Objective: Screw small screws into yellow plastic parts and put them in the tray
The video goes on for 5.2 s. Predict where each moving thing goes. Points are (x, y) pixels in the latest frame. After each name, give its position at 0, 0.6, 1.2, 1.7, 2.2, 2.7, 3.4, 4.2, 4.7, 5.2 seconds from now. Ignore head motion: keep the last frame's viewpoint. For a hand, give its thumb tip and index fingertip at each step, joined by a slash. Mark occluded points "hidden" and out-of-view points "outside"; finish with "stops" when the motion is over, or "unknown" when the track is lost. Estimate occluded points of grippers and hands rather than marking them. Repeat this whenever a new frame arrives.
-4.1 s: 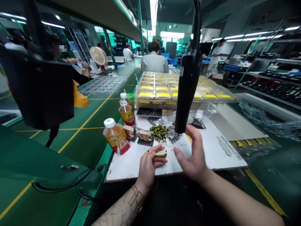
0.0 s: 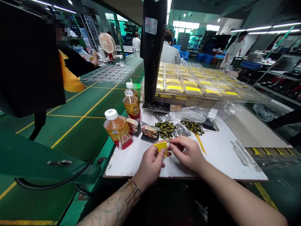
yellow plastic part: (161, 148) (160, 150) (162, 149) (167, 150) (165, 150) (166, 152) (161, 151) (166, 159) (167, 162) (167, 161)
left hand: (166, 148)/(167, 143) (164, 147)/(167, 149) (165, 148)/(168, 148) (171, 152)/(174, 148) (169, 147)/(169, 146) (172, 151)/(172, 153) (172, 151)/(167, 144) (177, 163)/(172, 163) (176, 168)/(172, 169) (176, 167)/(171, 168)
right hand: (172, 148)/(169, 144) (154, 111)/(158, 112) unknown

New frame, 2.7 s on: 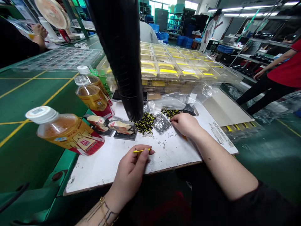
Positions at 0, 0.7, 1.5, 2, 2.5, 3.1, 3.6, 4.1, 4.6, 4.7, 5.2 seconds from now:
yellow plastic part: (142, 151) (135, 150) (143, 158) (144, 161) (144, 160) (144, 160) (143, 160) (142, 147) (144, 149) (144, 149) (138, 148)
small black and yellow clip: hidden (149, 137) (148, 144) hidden hidden hidden (141, 153) hidden hidden hidden (144, 147)
left hand: (148, 148)/(150, 149) (148, 149)/(143, 141) (155, 161)/(150, 162) (154, 166)/(150, 169) (154, 165)/(149, 168) (154, 164)/(148, 167) (153, 163)/(151, 159) (144, 156)/(144, 136) (145, 155)/(149, 140) (146, 155)/(150, 140) (143, 150)/(144, 142)
right hand: (174, 122)/(171, 123) (151, 141)/(149, 134) (148, 145)/(151, 146) (142, 150)/(145, 153) (142, 150)/(144, 153) (142, 150)/(145, 153) (143, 153)/(143, 155) (147, 145)/(145, 149) (148, 147)/(150, 155) (147, 149)/(151, 157) (146, 148)/(145, 154)

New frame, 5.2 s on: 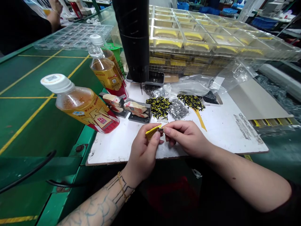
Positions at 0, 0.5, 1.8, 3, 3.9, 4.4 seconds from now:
black electric screwdriver: (134, 30) (134, 30) (134, 30) (218, 47) (245, 70) (241, 72)
yellow plastic part: (153, 130) (154, 133) (156, 133) (153, 134) (157, 135) (158, 138)
small black and yellow clip: (161, 130) (162, 130) (164, 131) (162, 134) (165, 135) (167, 138)
left hand: (159, 133)/(160, 125) (163, 136)/(162, 131) (163, 137)/(163, 134) (154, 130)/(157, 127) (171, 141)/(161, 126) (170, 141)/(163, 127)
right hand: (165, 131)/(161, 137) (166, 131)/(165, 140) (165, 133)/(165, 140) (180, 90)/(178, 63) (208, 106)/(198, 90) (202, 109)/(193, 93)

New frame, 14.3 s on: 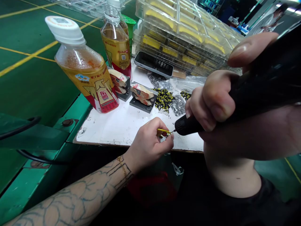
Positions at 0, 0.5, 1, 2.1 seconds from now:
yellow plastic part: (163, 131) (163, 131) (162, 129) (159, 125)
small black and yellow clip: (168, 133) (169, 133) (168, 130) (167, 124)
left hand: (174, 136)/(167, 135) (175, 136)/(166, 135) (174, 134)/(166, 131) (172, 133)/(165, 120)

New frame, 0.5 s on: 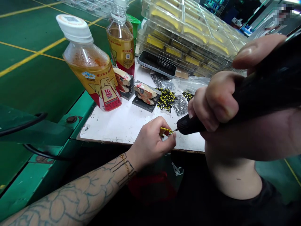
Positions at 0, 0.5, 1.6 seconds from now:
yellow plastic part: (166, 130) (164, 128) (162, 124)
small black and yellow clip: (171, 132) (170, 130) (169, 123)
left hand: (177, 135)/(169, 134) (176, 133)/(169, 130) (174, 132)/(167, 119)

